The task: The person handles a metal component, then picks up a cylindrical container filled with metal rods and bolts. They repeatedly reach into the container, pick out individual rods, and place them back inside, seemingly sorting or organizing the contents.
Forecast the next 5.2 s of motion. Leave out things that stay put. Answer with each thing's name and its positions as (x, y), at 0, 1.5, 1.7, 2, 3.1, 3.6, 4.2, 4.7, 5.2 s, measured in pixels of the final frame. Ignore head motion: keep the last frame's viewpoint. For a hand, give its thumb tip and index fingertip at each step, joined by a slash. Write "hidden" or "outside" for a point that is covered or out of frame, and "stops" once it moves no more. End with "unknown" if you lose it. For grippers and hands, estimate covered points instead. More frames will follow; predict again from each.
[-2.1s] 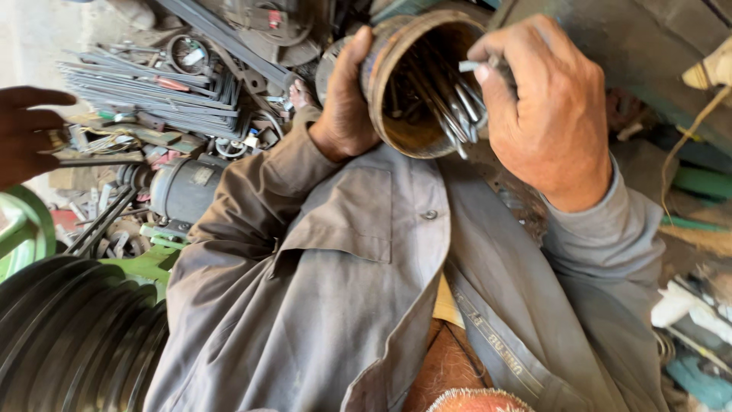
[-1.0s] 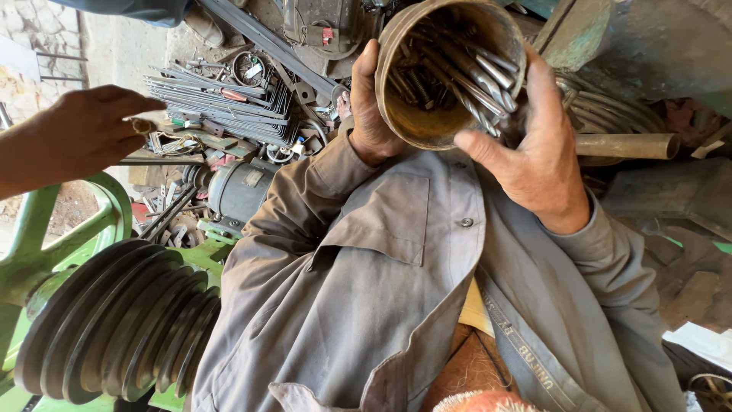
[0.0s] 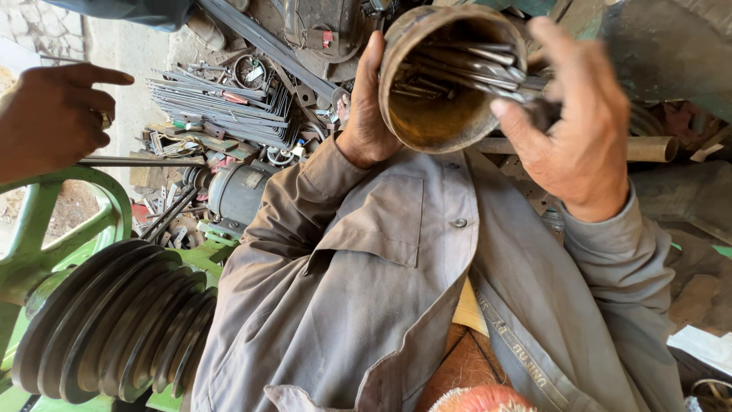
cylindrical metal can of rods and bolts: (453, 79) (451, 93) (457, 94) (455, 89) (458, 97) (454, 96) (439, 86) (470, 95) (463, 97)
small steel tool piece: (542, 112) hidden hidden hidden hidden (468, 133) (550, 110) (555, 105) (543, 99)
left hand: (369, 42)/(438, 43) (377, 46)/(445, 50) (385, 54)/(452, 59) (380, 47)/(448, 49) (390, 53)/(447, 56) (385, 54)/(445, 54) (366, 48)/(432, 43) (389, 51)/(451, 50) (389, 43)/(459, 53)
right hand: (507, 101)/(540, 27) (475, 126)/(475, 78) (468, 104)/(469, 83) (467, 140)/(457, 101) (433, 115)/(430, 101) (463, 119)/(460, 86) (512, 101)/(527, 66) (525, 83)/(530, 49) (511, 78)/(518, 39)

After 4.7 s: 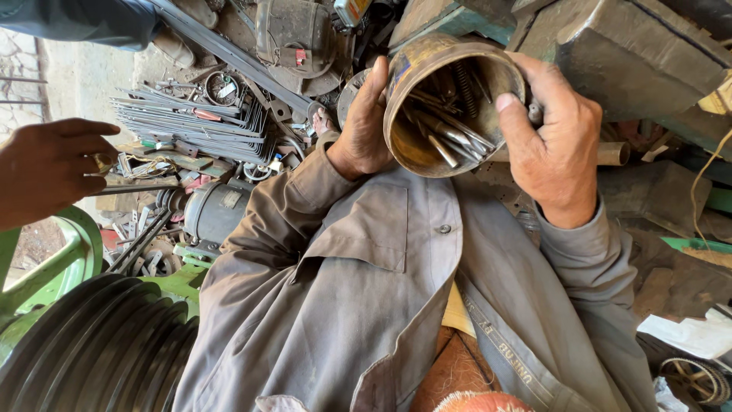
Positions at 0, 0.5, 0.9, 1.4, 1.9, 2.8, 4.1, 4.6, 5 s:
cylindrical metal can of rods and bolts: (454, 105) (447, 107) (430, 92) (437, 98) (434, 98) (436, 107) (436, 117) (438, 115) (444, 117)
small steel tool piece: (535, 113) (524, 108) (541, 146) hidden hidden hidden hidden (591, 132) hidden
left hand: (375, 63)/(433, 63) (374, 55)/(441, 66) (358, 49)/(425, 55) (373, 63)/(425, 64) (365, 59)/(425, 62) (367, 66)/(429, 73) (376, 70)/(435, 83) (379, 66)/(440, 76) (386, 66)/(450, 77)
right hand: (507, 92)/(510, 62) (494, 88)/(499, 52) (495, 117)/(494, 85) (423, 126)/(424, 123) (430, 173)/(417, 141) (464, 161)/(452, 128) (470, 168)/(444, 130) (588, 107)/(551, 85) (517, 89)/(489, 54)

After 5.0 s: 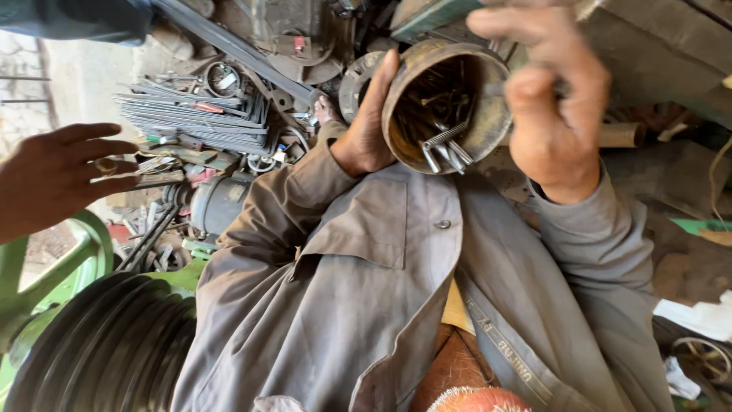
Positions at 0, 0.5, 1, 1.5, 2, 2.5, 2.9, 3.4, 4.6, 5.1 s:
cylindrical metal can of rods and bolts: (447, 106) (448, 109) (428, 97) (431, 35) outside hidden hidden outside outside hidden
left hand: (386, 54)/(454, 64) (389, 52)/(457, 64) (371, 51)/(432, 51) (323, 51)/outside outside unknown
right hand: (524, 79)/(494, 41) (475, 88)/outside (438, 89)/outside (489, 25)/outside outside outside outside outside outside outside

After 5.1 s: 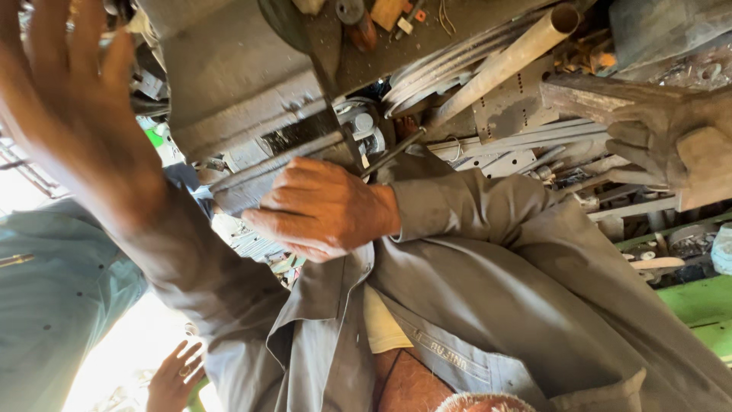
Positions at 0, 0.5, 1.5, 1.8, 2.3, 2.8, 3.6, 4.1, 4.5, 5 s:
left hand: (9, 91)/(49, 34) (192, 375)/(199, 352) (310, 217)/(297, 213) (303, 215)/(292, 205) (290, 199)/(286, 206) (308, 235)/(294, 217) (259, 241)/(272, 247) (255, 263)/(271, 250) (251, 246)/(270, 233) (274, 212)/(261, 180)
right hand: (271, 231)/(251, 214) (315, 275)/(305, 272) (471, 210)/(478, 202) (474, 216)/(480, 209) (477, 221)/(478, 212) (482, 198)/(481, 187) (456, 199)/(455, 172) (433, 218)/(424, 194) (436, 237)/(426, 216) outside

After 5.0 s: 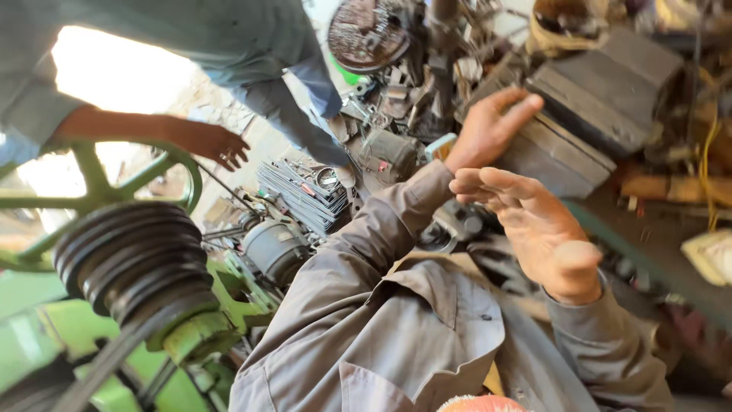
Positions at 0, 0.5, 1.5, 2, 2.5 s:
left hand: (539, 100)/(533, 94) (540, 95)/(533, 92) (539, 94)/(534, 92) (514, 115)/(510, 117) unknown
right hand: (584, 254)/(485, 176) (617, 258)/(459, 176) (611, 240)/(450, 171) (544, 318)/(428, 250) (503, 305)/(482, 279)

